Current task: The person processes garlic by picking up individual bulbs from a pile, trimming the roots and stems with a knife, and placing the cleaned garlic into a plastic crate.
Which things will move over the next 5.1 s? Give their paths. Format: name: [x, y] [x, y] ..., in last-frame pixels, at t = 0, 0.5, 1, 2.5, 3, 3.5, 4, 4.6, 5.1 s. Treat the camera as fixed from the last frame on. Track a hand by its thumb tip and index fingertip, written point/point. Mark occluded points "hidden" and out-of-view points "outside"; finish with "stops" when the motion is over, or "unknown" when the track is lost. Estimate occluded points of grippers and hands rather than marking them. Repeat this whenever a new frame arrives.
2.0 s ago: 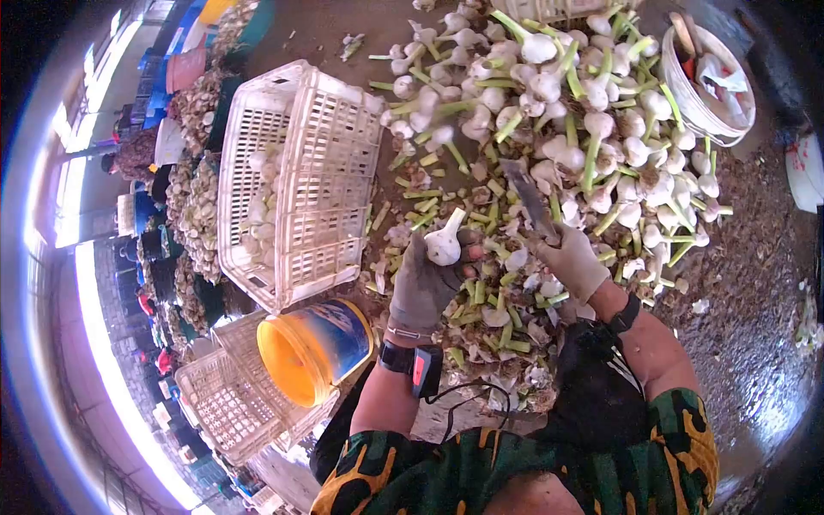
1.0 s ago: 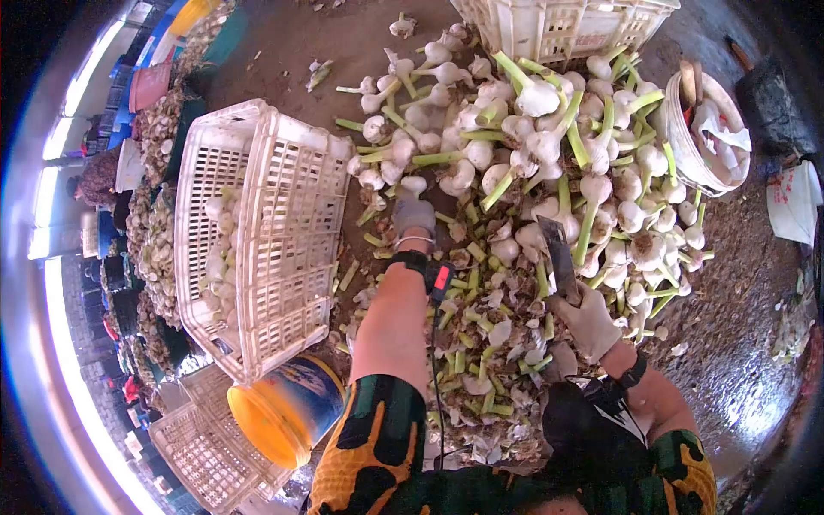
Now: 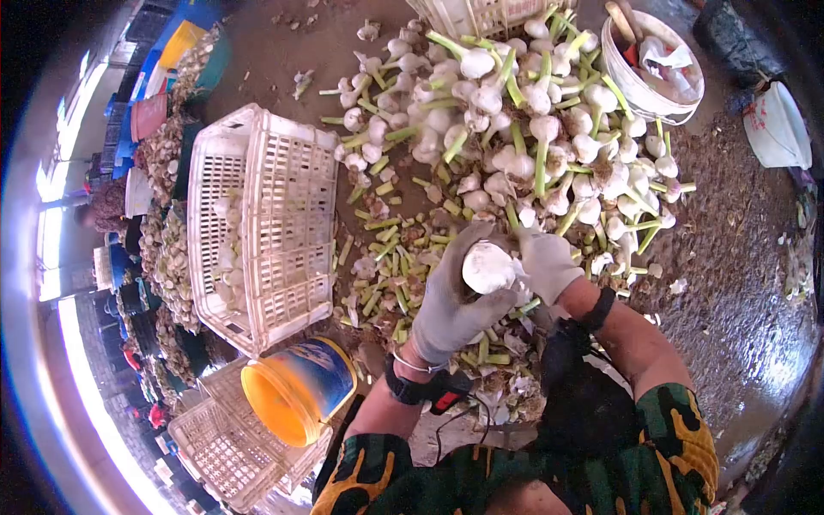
broad-bladed knife: [456, 223] [450, 208] [511, 174] [505, 166] [501, 201] [513, 172] [467, 235] [492, 199] [497, 234]
garlic bulb: [488, 268] [403, 237] hidden hidden hidden hidden hidden hidden hidden
garlic bulb: [426, 148] [426, 148] [428, 141] [476, 258] [247, 243] hidden hidden hidden hidden
garlic bulb: hidden hidden hidden [423, 149] [423, 149] [424, 149] [461, 211] [478, 301] [460, 274]
left hand: [515, 291]/[489, 232] [390, 234]/[407, 223] [441, 145]/[413, 143] [485, 274]/[448, 222] [217, 281]/[247, 214] [436, 169]/[417, 161] [476, 240]/[467, 215] [493, 335]/[459, 255] [451, 255]/[456, 241]
right hand: [505, 257]/[519, 237] [469, 251]/[477, 234] [503, 210]/[509, 203] [483, 232]/[474, 232] [507, 236]/[517, 224] [514, 209]/[520, 201] [509, 248]/[510, 230] [488, 254]/[485, 252] [504, 253]/[511, 237]

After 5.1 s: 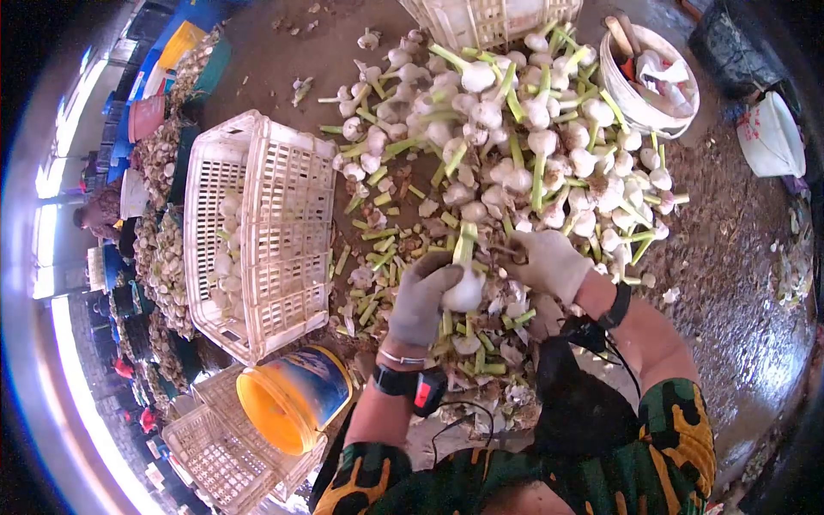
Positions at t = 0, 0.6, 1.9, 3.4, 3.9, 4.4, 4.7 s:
broad-bladed knife: [496, 247] [465, 228] [538, 173] [512, 196] [525, 188] [510, 179] [467, 234]
garlic bulb: [462, 287] [419, 246] hidden hidden hidden hidden hidden
garlic bulb: [458, 194] [458, 194] [474, 192] [478, 270] [224, 233] hidden hidden
garlic bulb: hidden hidden [445, 153] [445, 153] [445, 153] [446, 185] [463, 221]
left hand: [452, 268]/[456, 254] [429, 233]/[430, 226] [485, 210]/[468, 179] [464, 266]/[478, 252] [237, 226]/[215, 218] [439, 198]/[434, 184] [458, 245]/[461, 229]
right hand: [503, 266]/[509, 250] [493, 250]/[501, 236] [521, 208]/[521, 202] [494, 262]/[486, 243] [523, 226]/[531, 220] [510, 219]/[516, 210] [501, 250]/[506, 230]

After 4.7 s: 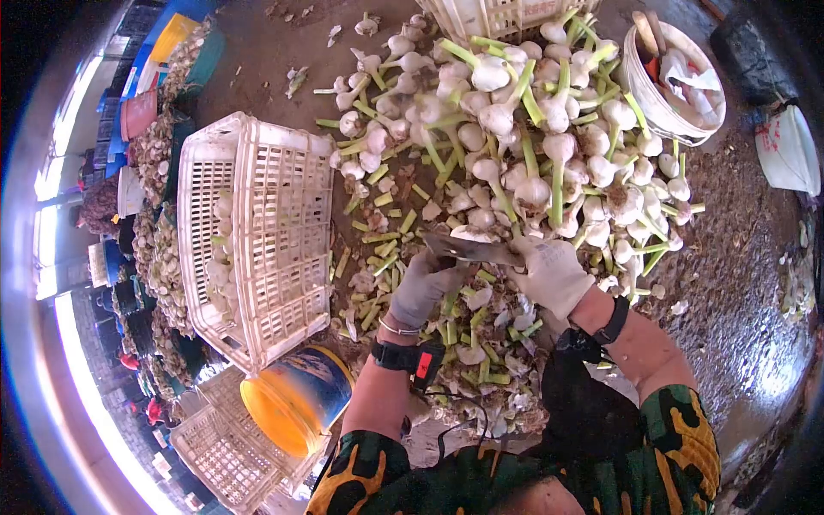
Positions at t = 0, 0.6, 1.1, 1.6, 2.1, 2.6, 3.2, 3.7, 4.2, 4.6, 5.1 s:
broad-bladed knife: [475, 251] [480, 244] [485, 238] [492, 201] [480, 172] [445, 246] [495, 201] [496, 226] [504, 183] [477, 181] [472, 262]
garlic bulb: [471, 237] [507, 358] [472, 290] [212, 260] [212, 260] [212, 260] [212, 260] [212, 260] hidden hidden hidden
garlic bulb: hidden hidden hidden hidden [389, 155] [431, 226] [463, 295] [250, 303] hidden hidden hidden
garlic bulb: hidden hidden hidden hidden [413, 177] [413, 177] [413, 177] [413, 177] [428, 172] [448, 243] [454, 301]
left hand: [465, 267]/[468, 246] [527, 420]/[513, 334] [458, 285]/[466, 262] [318, 225]/[285, 199] [398, 167]/[378, 148] [442, 251]/[431, 220] [467, 310]/[437, 263] [227, 328]/[251, 264] [436, 187]/[422, 167] [471, 262]/[445, 227] [477, 322]/[470, 294]
right hand: [511, 270]/[517, 247] [497, 311]/[506, 283] [489, 286]/[486, 263] [491, 243]/[499, 230] [477, 211]/[484, 203] [496, 252]/[486, 215] [476, 272]/[463, 264] [497, 269]/[507, 259] [496, 221]/[500, 211] [463, 234]/[467, 223] [503, 293]/[514, 271]

